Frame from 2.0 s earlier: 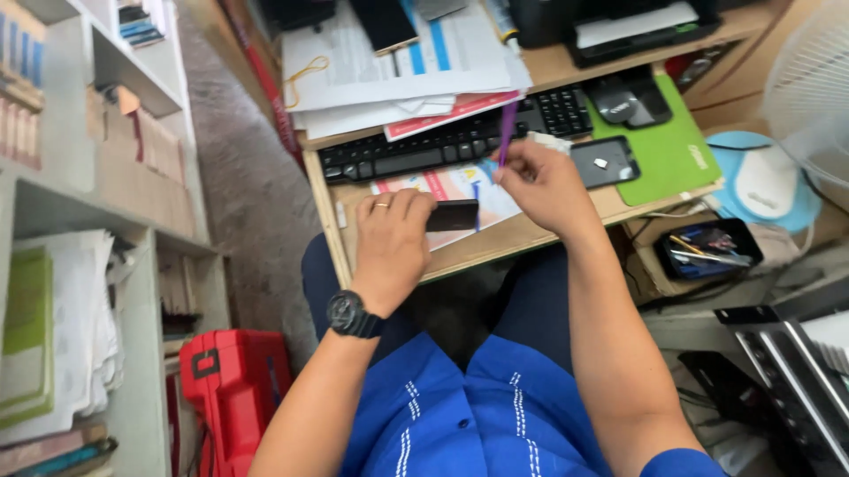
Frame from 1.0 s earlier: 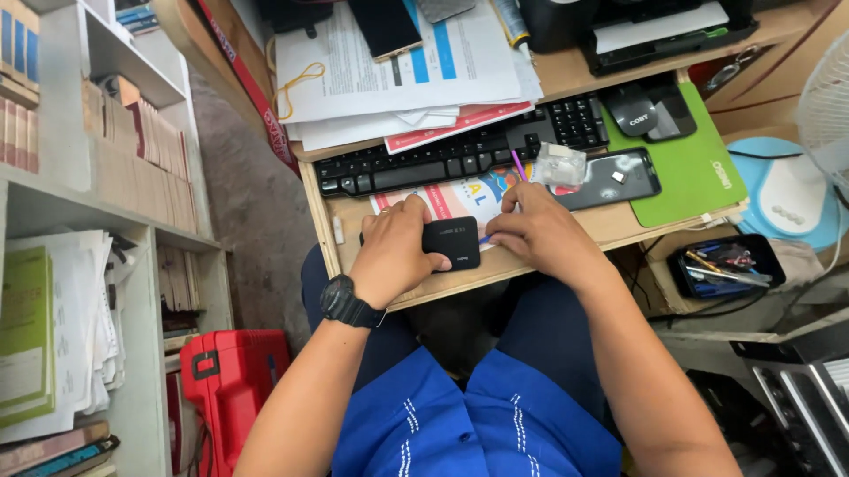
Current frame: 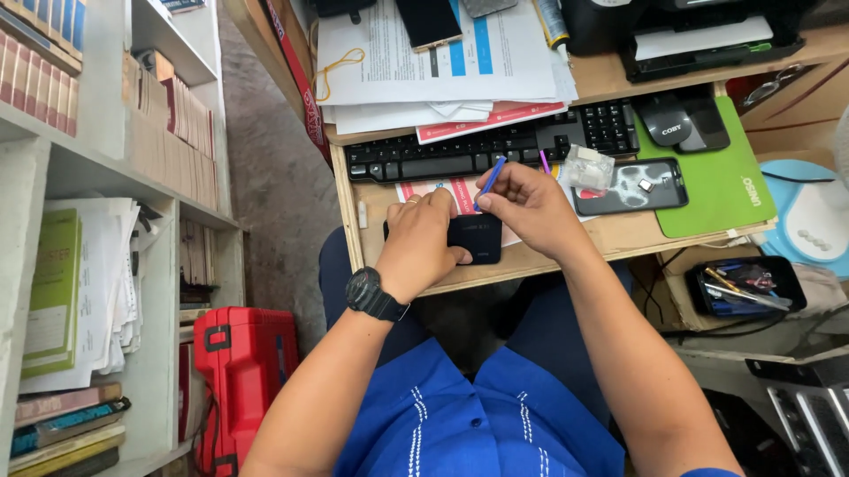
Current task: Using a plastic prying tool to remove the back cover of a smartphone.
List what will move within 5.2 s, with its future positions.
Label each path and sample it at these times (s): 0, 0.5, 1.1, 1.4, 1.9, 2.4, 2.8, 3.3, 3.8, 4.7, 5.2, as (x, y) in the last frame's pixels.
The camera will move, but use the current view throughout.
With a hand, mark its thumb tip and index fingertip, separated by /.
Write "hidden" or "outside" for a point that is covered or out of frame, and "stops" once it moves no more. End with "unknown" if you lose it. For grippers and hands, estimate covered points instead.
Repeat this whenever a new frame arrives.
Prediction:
blue plastic pry tool: (491, 182) (509, 175) (490, 191) (477, 191) (472, 198) (483, 204) (502, 213) (504, 210) (507, 212) (480, 231) (502, 227)
left hand: (463, 261)/(451, 220) (461, 260)/(449, 222) (458, 259)/(449, 222) (458, 260)/(449, 222) (462, 262)/(450, 223) (467, 263)/(454, 224) (470, 267)/(456, 228) (468, 267)/(458, 233) stops
right hand: (480, 199)/(479, 183) (507, 196)/(521, 141) (485, 204)/(478, 194) (477, 206)/(473, 201) (471, 214)/(465, 207) (479, 217)/(476, 210) (496, 223)/(493, 220) (500, 223)/(495, 219) (501, 227)/(500, 222) (479, 236)/(479, 231) (499, 234)/(495, 229)

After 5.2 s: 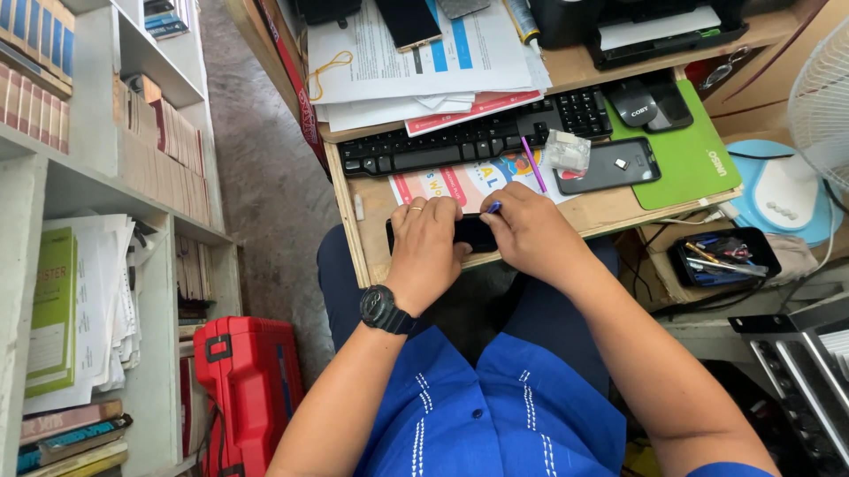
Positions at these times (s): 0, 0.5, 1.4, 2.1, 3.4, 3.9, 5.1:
blue plastic pry tool: (492, 208) (499, 211) (481, 209) (482, 200) (503, 220) (508, 218) (511, 213)
left hand: (463, 252)/(456, 221) (465, 253)/(458, 223) (464, 250)/(457, 219) (464, 252)/(455, 220) (485, 256)/(475, 225) (487, 256)/(475, 226) (480, 237)/(479, 213)

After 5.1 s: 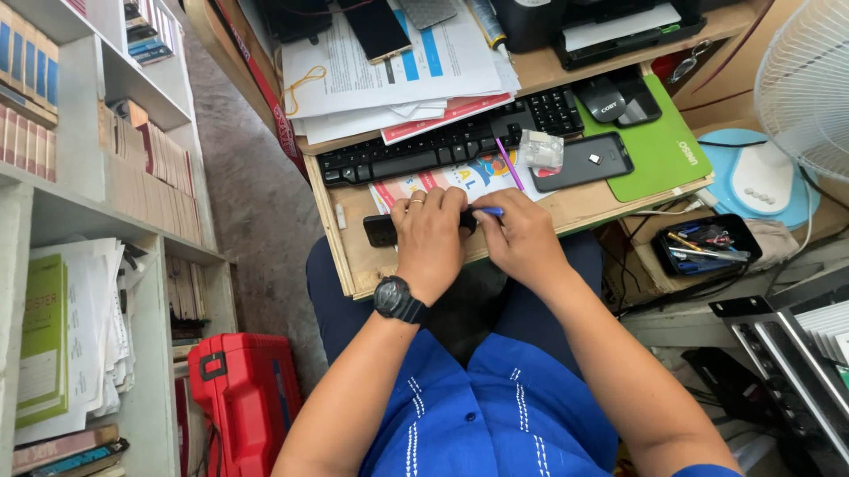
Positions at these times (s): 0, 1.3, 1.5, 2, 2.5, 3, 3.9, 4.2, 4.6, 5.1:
black smartphone: (422, 225) (422, 224) (422, 226) (421, 228) (415, 201) stops
blue plastic pry tool: (487, 211) (502, 211) (503, 215) (501, 223) (495, 195) (491, 206) (490, 191) (494, 193) stops
left hand: (462, 237)/(458, 213) (463, 233)/(461, 208) (463, 234)/(462, 209) (462, 234)/(461, 210) (460, 195)/(454, 182) (463, 197)/(455, 188) stops
right hand: (480, 209)/(473, 205) (484, 206)/(487, 203) (482, 207)/(485, 208) (485, 211)/(486, 212) (475, 183)/(477, 182) (475, 191)/(477, 189) (471, 184)/(473, 181) (475, 188)/(475, 183) (472, 197)/(471, 193) (474, 194)/(474, 191)

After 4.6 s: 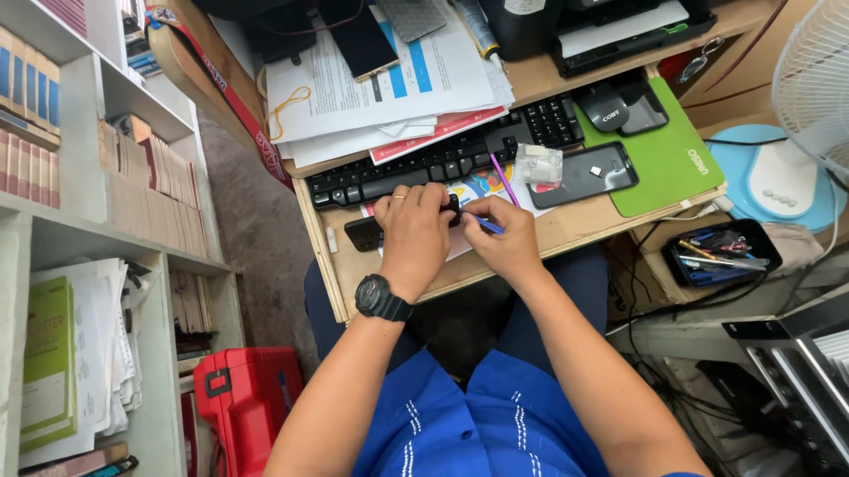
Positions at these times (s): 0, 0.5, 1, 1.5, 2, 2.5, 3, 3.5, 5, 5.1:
blue plastic pry tool: (484, 224) (485, 218) (484, 203) (486, 206) (485, 214) (480, 216) (495, 221) (485, 232) (471, 243) (473, 240)
left hand: (451, 216)/(443, 207) (451, 219)/(443, 209) (451, 218)/(444, 210) (450, 219)/(444, 210) (446, 223)/(446, 218) (445, 223)/(446, 221) (446, 225)/(446, 223) (447, 225)/(446, 225) (446, 225)/(449, 219) (442, 223)/(447, 218)
right hand: (466, 217)/(465, 213) (468, 215)/(468, 211) (468, 207)/(461, 200) (468, 207)/(462, 199) (469, 214)/(464, 210) (468, 214)/(463, 214) (480, 220)/(474, 214) (473, 227)/(469, 221) (464, 240)/(465, 237) (464, 239)/(466, 235)

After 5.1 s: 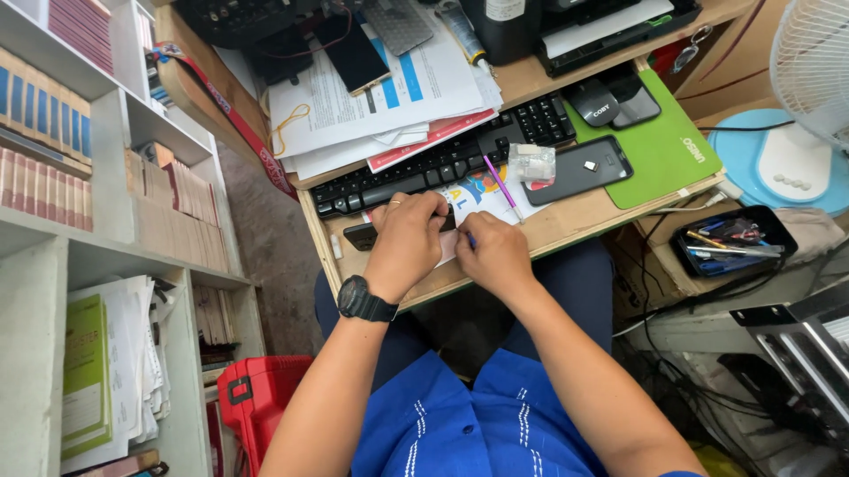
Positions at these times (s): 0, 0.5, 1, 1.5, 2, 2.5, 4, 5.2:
right hand: (463, 238)/(464, 235) (466, 219)/(461, 216) (464, 226)/(461, 223) (459, 236)/(459, 233) (470, 222)/(465, 215) (461, 222)/(455, 216) (460, 233)/(456, 229) (460, 238)/(459, 235)

